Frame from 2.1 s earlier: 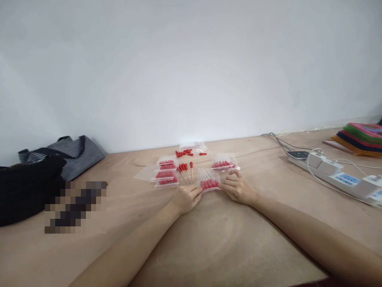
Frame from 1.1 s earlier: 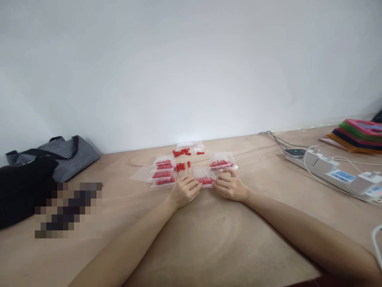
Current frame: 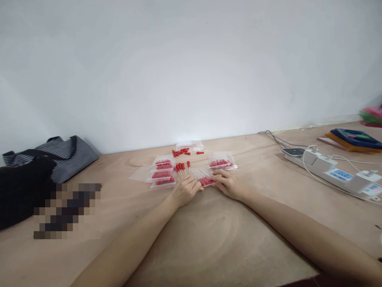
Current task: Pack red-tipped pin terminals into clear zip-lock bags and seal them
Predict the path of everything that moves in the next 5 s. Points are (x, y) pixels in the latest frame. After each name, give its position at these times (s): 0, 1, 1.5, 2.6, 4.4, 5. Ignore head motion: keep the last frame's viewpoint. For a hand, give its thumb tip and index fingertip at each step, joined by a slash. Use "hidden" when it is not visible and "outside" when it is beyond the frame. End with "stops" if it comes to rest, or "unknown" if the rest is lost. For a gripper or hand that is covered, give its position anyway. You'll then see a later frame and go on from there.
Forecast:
filled zip-lock bag of red-tipped pins: (205, 178) (225, 169) (231, 181) stops
clear zip-lock bag: (141, 174) (141, 174) (140, 176) (161, 216) (177, 206) (176, 204)
red-tipped pin: (189, 169) (189, 169) (189, 169) (198, 162) (221, 191) (209, 186)
left hand: (204, 187)/(198, 190) (172, 198)/(173, 198) (145, 182)/(147, 177) (164, 241)/(168, 227) (192, 202)/(198, 197) (187, 197)/(189, 203)
right hand: (215, 183)/(211, 181) (235, 178)/(237, 178) (190, 183)/(188, 180) (201, 175)/(198, 163) (213, 170)/(209, 176) (215, 172)/(214, 173)

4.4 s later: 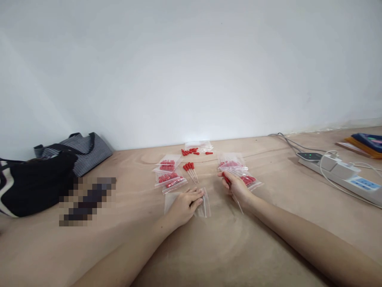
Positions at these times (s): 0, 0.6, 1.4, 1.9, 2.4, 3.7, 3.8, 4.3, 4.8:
filled zip-lock bag of red-tipped pins: (247, 181) (247, 181) (247, 181) (247, 181) (247, 181) (247, 181) (247, 181) (244, 182) (234, 182)
clear zip-lock bag: (188, 203) (188, 202) (188, 202) (189, 202) (188, 202) (194, 199) stops
red-tipped pin: (232, 191) (220, 185) (218, 184) (217, 185) (215, 186) (207, 202) (206, 201) stops
left hand: (202, 200)/(208, 196) (197, 195)/(199, 202) (197, 195)/(199, 201) (200, 199)/(203, 196) (203, 204)/(204, 194) (203, 211)/(207, 198) (203, 210)/(206, 197) (201, 208)/(203, 195) unknown
right hand: (224, 170)/(219, 176) (226, 172)/(225, 173) (226, 172)/(226, 173) (224, 174)/(226, 175) (222, 175)/(224, 175) (214, 201)/(219, 195) (215, 198)/(220, 193) (225, 181)/(231, 177) (232, 171)/(239, 176)

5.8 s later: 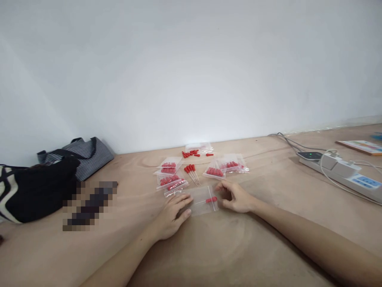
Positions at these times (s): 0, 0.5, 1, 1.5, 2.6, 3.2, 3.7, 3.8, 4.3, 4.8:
filled zip-lock bag of red-tipped pins: (215, 171) (215, 171) (215, 171) (213, 170) (223, 168) stops
red-tipped pin: (196, 173) (196, 173) (196, 173) (196, 173) hidden (228, 181) (221, 184) (220, 185) (207, 193) (201, 196)
right hand: (220, 202)/(215, 195) (212, 201)/(213, 199) (206, 201)/(208, 203) (216, 178)/(213, 175) unknown

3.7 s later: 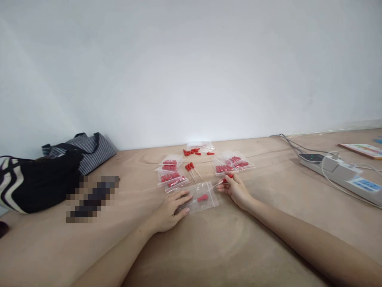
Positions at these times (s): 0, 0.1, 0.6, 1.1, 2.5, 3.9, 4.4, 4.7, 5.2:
red-tipped pin: (221, 182) (220, 183) (207, 190) (201, 193) (197, 194) hidden hidden hidden hidden
red-tipped pin: (195, 170) (195, 170) (195, 170) (195, 170) hidden (225, 181) (218, 185) (210, 196) (201, 200)
right hand: (223, 175)/(226, 174) (218, 178)/(224, 179) (208, 192)/(206, 190) (203, 193)/(209, 197) unknown

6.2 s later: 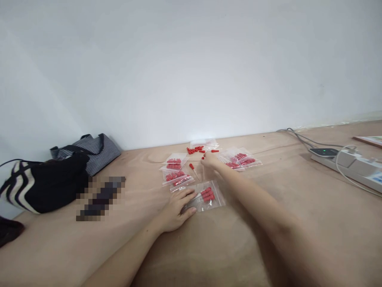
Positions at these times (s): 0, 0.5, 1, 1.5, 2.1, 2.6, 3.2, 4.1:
red-tipped pin: (203, 163) (233, 177) (226, 184) (229, 186) (217, 197) (211, 197) (205, 201) hidden
red-tipped pin: (194, 171) (194, 171) (194, 171) (194, 171) (194, 171) (194, 171) (194, 171) (205, 163)
right hand: (201, 162)/(200, 159) (235, 170)/(240, 166) (230, 177)/(235, 175) (230, 180)/(235, 178) (221, 200)/(223, 195) (213, 198)/(212, 195) (211, 209)/(213, 199) (202, 163)/(202, 157)

